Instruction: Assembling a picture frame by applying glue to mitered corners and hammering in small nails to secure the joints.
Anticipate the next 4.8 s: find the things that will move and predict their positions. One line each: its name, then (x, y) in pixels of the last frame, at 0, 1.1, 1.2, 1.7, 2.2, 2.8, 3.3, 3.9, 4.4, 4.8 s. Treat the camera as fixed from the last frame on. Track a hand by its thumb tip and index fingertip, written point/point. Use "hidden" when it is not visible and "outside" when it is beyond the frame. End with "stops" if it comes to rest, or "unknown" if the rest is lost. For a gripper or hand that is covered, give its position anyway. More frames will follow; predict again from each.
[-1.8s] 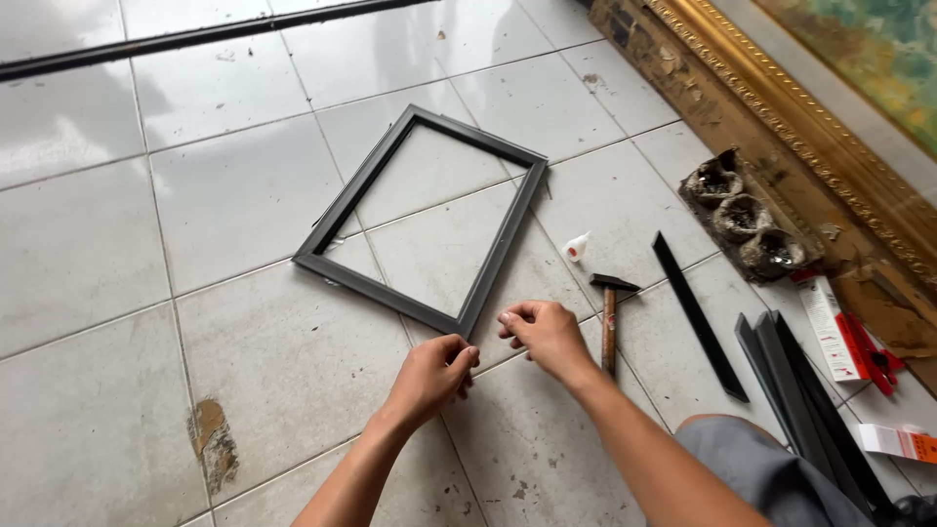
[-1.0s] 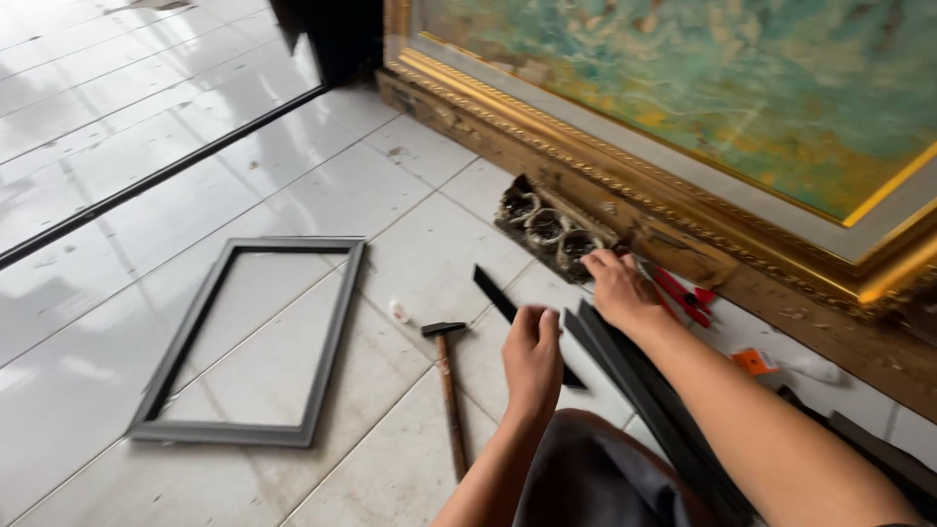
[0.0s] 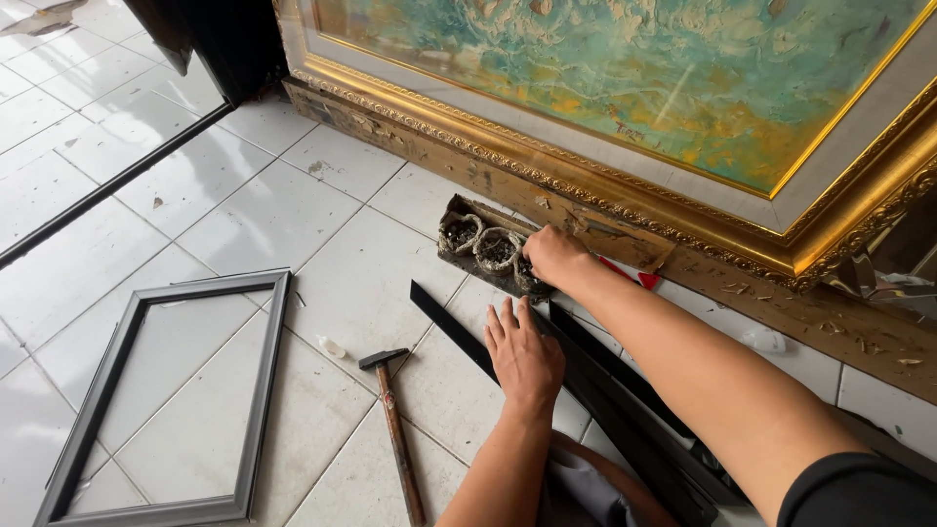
left hand: (544, 345)/(525, 299) (444, 495)/(412, 446) (443, 502)/(412, 445) (422, 515)/(402, 466) outside outside/(232, 492) outside/(231, 498) outside/(227, 501) outside/(231, 499) outside/(236, 501)
right hand: (535, 269)/(533, 266) (425, 381)/(420, 381) (434, 385)/(423, 386) (417, 417)/(415, 414) (311, 436)/(309, 422) (245, 466)/(241, 455) (232, 475)/(219, 473) (240, 483)/(234, 477) (231, 480)/(228, 461) (379, 405)/(392, 367)

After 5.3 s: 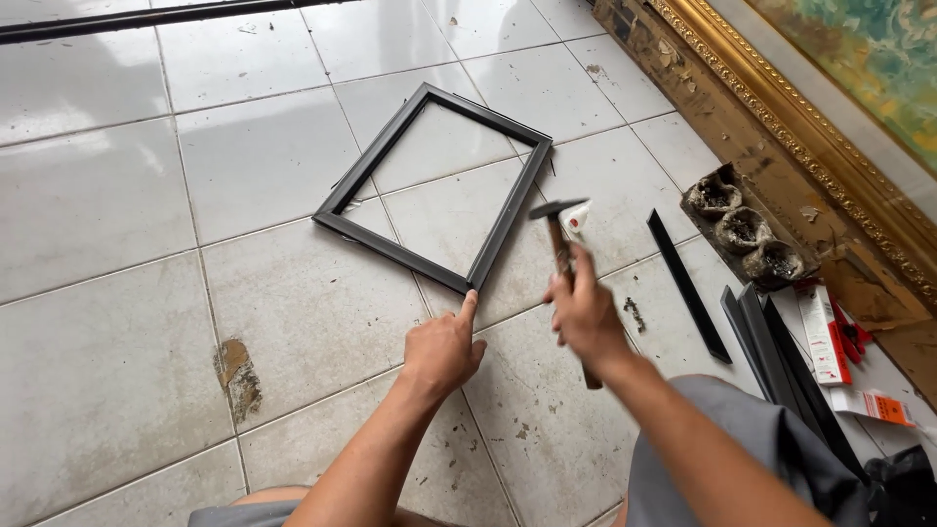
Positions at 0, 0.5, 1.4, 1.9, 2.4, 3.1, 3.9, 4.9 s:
small wooden-handled hammer: (568, 278) (501, 312) (510, 292) (498, 308) (504, 296) (497, 310) (540, 334) (538, 345)
right hand: (557, 277)/(562, 254) (507, 325)/(485, 288) (514, 310)/(501, 264) (500, 328)/(483, 282) (505, 312)/(490, 266) (498, 329)/(478, 283) (544, 314)/(545, 306) (495, 279)/(491, 273)

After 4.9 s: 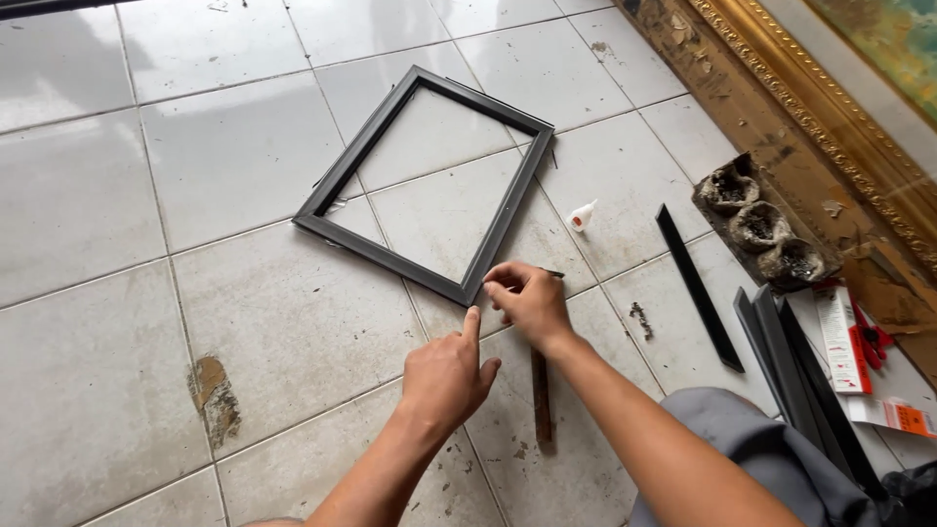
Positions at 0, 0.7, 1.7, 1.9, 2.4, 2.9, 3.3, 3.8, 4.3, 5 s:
small wooden-handled hammer: (539, 359) (539, 359) (535, 325) (499, 328) (507, 319) (495, 326) (491, 326) (492, 326) (494, 325) (540, 348)
left hand: (492, 366)/(471, 316) (490, 371)/(467, 322) (485, 365)/(472, 313) (478, 354)/(471, 311) (473, 352)/(470, 313) (472, 352)/(470, 315) (472, 351)/(471, 316) (471, 350)/(470, 315) (471, 348)/(470, 314) (471, 342)/(471, 314)
right hand: (490, 287)/(486, 280) (475, 296)/(469, 289) (516, 329)/(522, 298) (498, 341)/(485, 297) (505, 326)/(491, 276) (492, 342)/(474, 295) (491, 340)/(471, 293) (491, 341)/(473, 291) (496, 334)/(475, 285) (519, 326)/(530, 321)

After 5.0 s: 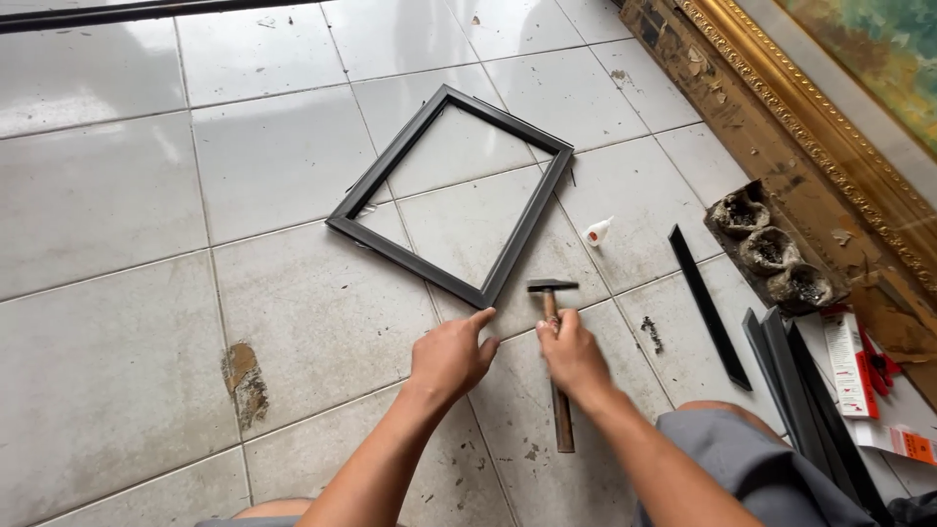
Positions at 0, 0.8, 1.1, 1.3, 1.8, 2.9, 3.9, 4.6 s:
dark grey picture frame: (454, 193) (453, 174) (467, 154) (446, 185) (406, 187) (424, 189) stops
left hand: (491, 341)/(490, 316) (367, 264)/(388, 277) (277, 249)/(310, 254) (380, 230)/(415, 273) (400, 247)/(416, 266) (460, 273)/(467, 287) (506, 340)/(515, 330) (500, 335)/(504, 317)
right hand: (536, 329)/(546, 326) (473, 261)/(469, 252) (552, 229)/(534, 232) (553, 225)/(538, 232) (444, 338)/(465, 293) (503, 288)/(500, 287) (649, 334)/(647, 324) (622, 314)/(623, 308)

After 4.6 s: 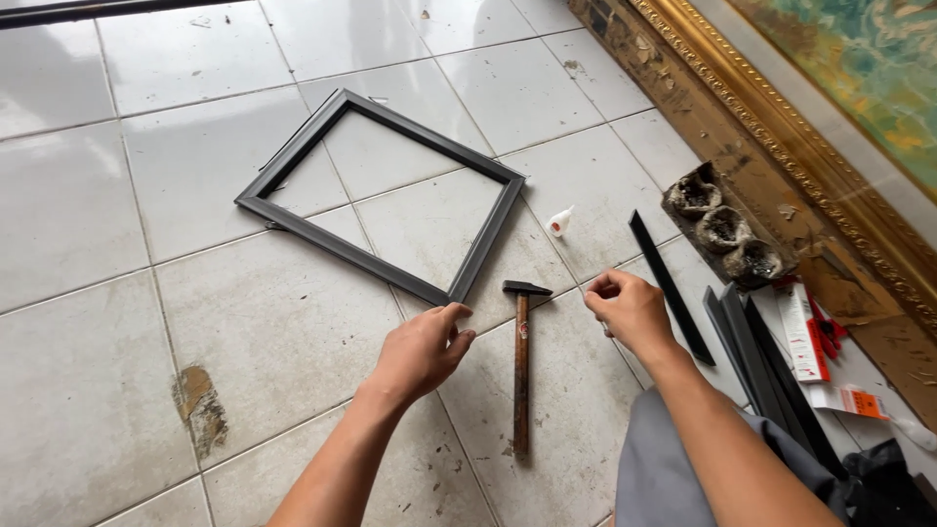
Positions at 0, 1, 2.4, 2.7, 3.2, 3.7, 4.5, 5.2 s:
small wooden-handled hammer: (521, 359) (521, 359) (516, 352) (538, 334) (490, 317) (491, 309) (477, 322) (480, 323)
left hand: (467, 335)/(470, 316) (455, 343)/(450, 313) stops
right hand: (587, 304)/(587, 298) (456, 299)/(446, 279) (494, 310)/(500, 290) (518, 314)/(533, 297) (483, 317)/(470, 276) (482, 312)/(479, 268) (471, 325)/(455, 283) (474, 327)/(461, 285)

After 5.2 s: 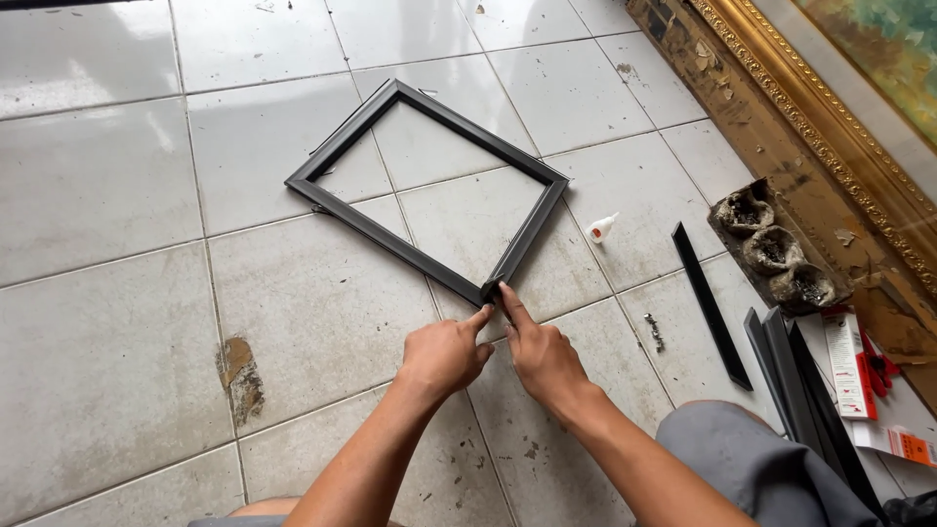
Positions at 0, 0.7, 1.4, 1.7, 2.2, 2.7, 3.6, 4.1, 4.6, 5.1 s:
small wooden-handled hammer: (517, 325) (561, 364) (561, 364) (561, 364) (561, 364) (561, 364) (559, 362) (549, 331) (516, 333) (524, 321)
left hand: (486, 347)/(486, 311) (494, 303)/(481, 340) (495, 334)/(490, 326) (490, 351)/(486, 317) (493, 352)/(489, 316) (492, 351)/(489, 315) (492, 353)/(487, 312) (490, 360)/(489, 315) (488, 350)/(486, 314) (486, 352)/(487, 314)
right hand: (510, 328)/(499, 285) (659, 317)/(658, 314) (580, 306)/(582, 302) (502, 294)/(500, 281) (491, 299)/(484, 289) (494, 300)/(483, 268) (544, 338)/(565, 339) (540, 332)/(552, 289) (511, 345)/(497, 299) (521, 332)/(507, 279)

